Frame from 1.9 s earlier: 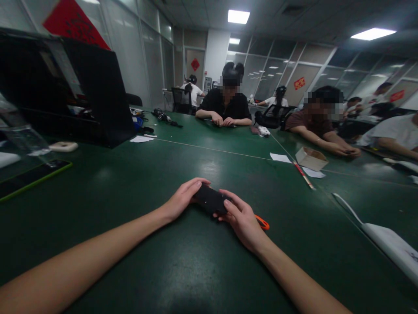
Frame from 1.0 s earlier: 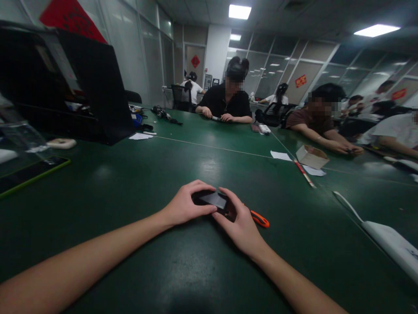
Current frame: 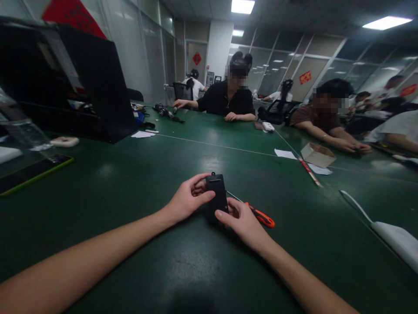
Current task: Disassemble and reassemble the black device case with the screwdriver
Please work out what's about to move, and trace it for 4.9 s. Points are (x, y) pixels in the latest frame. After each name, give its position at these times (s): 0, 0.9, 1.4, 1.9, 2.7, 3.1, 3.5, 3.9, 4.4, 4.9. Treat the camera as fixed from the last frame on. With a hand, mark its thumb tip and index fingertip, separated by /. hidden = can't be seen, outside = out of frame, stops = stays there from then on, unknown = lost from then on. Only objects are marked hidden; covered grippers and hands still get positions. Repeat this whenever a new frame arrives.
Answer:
black device case with circuit board: (216, 196) (221, 194) (218, 194) (215, 196) (208, 183) (202, 176) (202, 174) stops
flat black case cover: (217, 196) (222, 194) (220, 194) (217, 198) (209, 184) (204, 177) stops
orange and black screwdriver: (253, 210) (253, 210) (253, 210) (253, 210) (248, 207) (228, 228) (229, 234) (229, 237) (231, 235) (232, 235)
left hand: (215, 193)/(212, 175) (222, 209)/(226, 204) (224, 217)/(227, 208) (224, 226)/(229, 211) (219, 208)/(220, 199) (214, 195)/(214, 190) (215, 193)/(214, 187) stops
right hand: (214, 211)/(214, 207) (222, 203)/(213, 207) (221, 204)/(211, 206) (216, 211)/(211, 201) (240, 209)/(240, 198) (224, 207)/(221, 211) (221, 217)/(215, 221) (220, 220)/(213, 224) (222, 217)/(214, 222) (223, 217)/(216, 222)

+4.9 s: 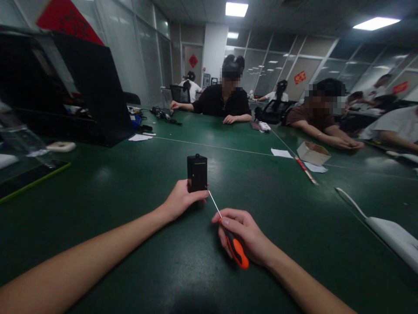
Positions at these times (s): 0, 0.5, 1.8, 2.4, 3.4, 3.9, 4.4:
flat black case cover: (199, 175) (200, 176) (205, 183) (202, 179) (203, 178) (204, 180) (205, 182)
orange and black screwdriver: (229, 234) (229, 234) (229, 222) (235, 218) (226, 211) stops
left hand: (210, 192)/(209, 187) (210, 194)/(210, 188) (209, 195)/(201, 195) (207, 190)/(200, 190) (205, 190)/(199, 190) stops
right hand: (220, 216)/(214, 222) (220, 217)/(214, 222) (218, 222)/(211, 213) (224, 205)/(221, 200) (225, 205)/(220, 203) (224, 206)/(220, 203) (229, 211)/(221, 202)

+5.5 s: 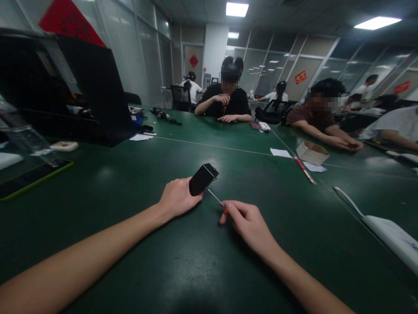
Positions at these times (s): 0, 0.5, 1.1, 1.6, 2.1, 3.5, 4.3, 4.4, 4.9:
black device case with circuit board: (202, 180) (212, 192) (215, 213) (212, 216) (210, 216) (214, 218) (218, 224) (217, 225) (221, 227)
flat black case cover: hidden (214, 194) (217, 214) (212, 217) (211, 217) (216, 218) (219, 224) (219, 225) (222, 227)
orange and black screwdriver: (226, 210) (246, 202) (239, 205) stops
left hand: (201, 193)/(196, 191) (218, 213)/(205, 211) (220, 212)/(215, 223) (218, 208)/(221, 212) (216, 206)/(217, 216) (216, 217)/(226, 209) (219, 223)/(227, 218) (219, 225)/(227, 219) (221, 226)/(229, 218)
right hand: (225, 203)/(219, 214) (227, 201)/(227, 196) (222, 208)/(222, 203) (220, 207)/(222, 207) (219, 206)/(220, 208) (223, 202)/(225, 209) (218, 207)/(222, 210) stops

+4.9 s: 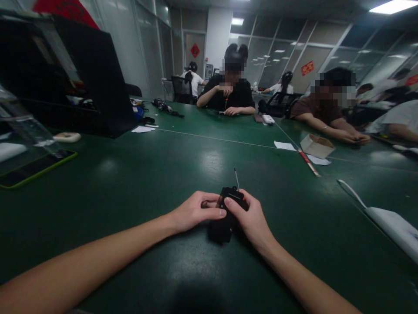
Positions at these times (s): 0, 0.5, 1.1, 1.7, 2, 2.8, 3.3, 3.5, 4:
black device case with circuit board: (225, 215) (217, 189) (218, 206) (206, 191) (204, 186) stops
flat black case cover: (226, 215) (217, 187) (217, 206) (207, 190) (204, 186) stops
orange and black screwdriver: (241, 195) (240, 195) (233, 201) (240, 190) (244, 190) (240, 192) (243, 193) (239, 196) (239, 199)
left hand: (226, 214)/(233, 207) (216, 189)/(212, 175) (221, 221)/(226, 195) (216, 202)/(214, 183) (214, 196)/(210, 178) stops
right hand: (224, 198)/(227, 201) (226, 195)/(226, 188) (219, 209)/(220, 193) (241, 196)/(229, 184) (245, 196)/(230, 186) (241, 198)/(229, 187) (241, 198)/(228, 187) (241, 200)/(228, 188) (234, 199)/(223, 193)

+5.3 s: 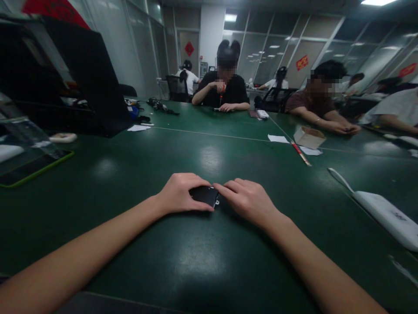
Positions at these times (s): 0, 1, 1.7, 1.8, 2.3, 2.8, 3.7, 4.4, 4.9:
black device case with circuit board: (205, 198) (208, 202) (200, 197) (201, 197) (218, 165) (220, 172) (214, 178) stops
flat black case cover: (204, 195) (206, 197) (170, 162) (167, 160) (181, 158) (183, 161) (189, 162) (205, 179) (210, 176)
orange and black screwdriver: hidden (222, 190) (222, 176) (173, 212) stops
left hand: (211, 211)/(211, 187) (213, 207)/(212, 188) (158, 149)/(176, 152) (159, 149)/(173, 149) (180, 153)/(183, 147) (182, 156)/(190, 153) (193, 163)/(199, 158) (204, 191)/(211, 165) (205, 191)/(209, 165)
right hand: (226, 193)/(216, 186) (220, 195)/(212, 192) (216, 195)/(218, 185) (203, 211)/(210, 187) (227, 167)/(225, 161) (229, 174)/(225, 165) (218, 181)/(221, 176) stops

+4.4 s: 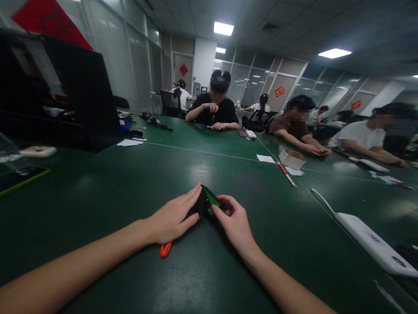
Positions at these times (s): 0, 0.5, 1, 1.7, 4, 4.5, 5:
black device case with circuit board: (212, 202) (210, 202) (209, 199) (201, 210) (199, 213) stops
flat black case cover: (200, 203) (205, 200) (209, 197) (202, 206) (199, 211) stops
left hand: (199, 217)/(206, 188) (200, 216)/(204, 187) (203, 223)/(203, 187) (195, 194)/(200, 189) unknown
right hand: (212, 204)/(215, 198) (212, 201)/(214, 196) (217, 196)/(215, 194) (211, 204)/(207, 201) (203, 216)/(205, 204) stops

